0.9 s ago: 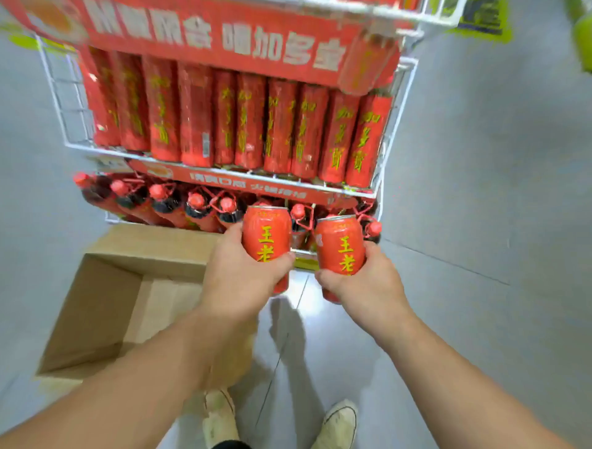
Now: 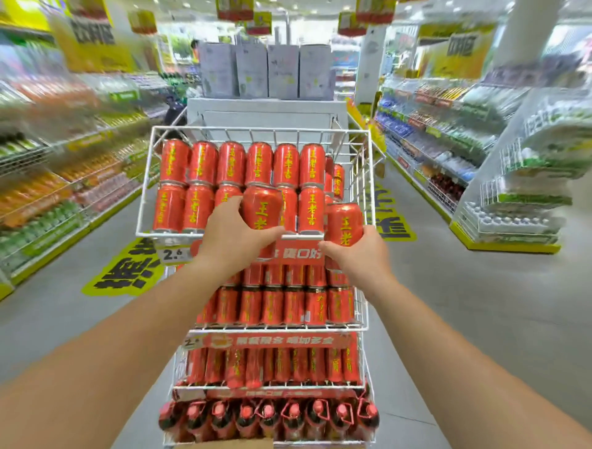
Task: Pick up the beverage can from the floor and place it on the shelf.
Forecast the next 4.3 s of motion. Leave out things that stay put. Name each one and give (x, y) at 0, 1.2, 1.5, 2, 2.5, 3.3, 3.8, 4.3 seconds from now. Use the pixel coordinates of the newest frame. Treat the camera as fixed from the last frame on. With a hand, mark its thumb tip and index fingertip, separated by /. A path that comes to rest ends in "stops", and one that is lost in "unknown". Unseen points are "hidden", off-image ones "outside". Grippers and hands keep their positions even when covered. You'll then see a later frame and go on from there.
red Wanglaoji beverage can: (263, 220) (272, 156) (278, 171) (280, 177) (282, 175) (335, 156) (347, 163) (351, 167)
red Wanglaoji beverage can: (344, 236) (343, 214) (344, 214) (344, 214) (344, 214) (347, 207) stops
left hand: (286, 228)/(263, 214) (295, 165)/(275, 149) (299, 180)/(280, 164) (301, 183)/(287, 172) (301, 180)/(288, 169) (350, 159)/(331, 149) (362, 165)/(343, 150) (364, 164)/(343, 150)
right hand: (318, 243)/(341, 236) (328, 214)/(355, 208) (330, 215)/(354, 207) (331, 214)/(361, 203) (344, 216)/(360, 203) (319, 224)/(341, 214) (338, 235)/(357, 218) (364, 250)/(375, 230)

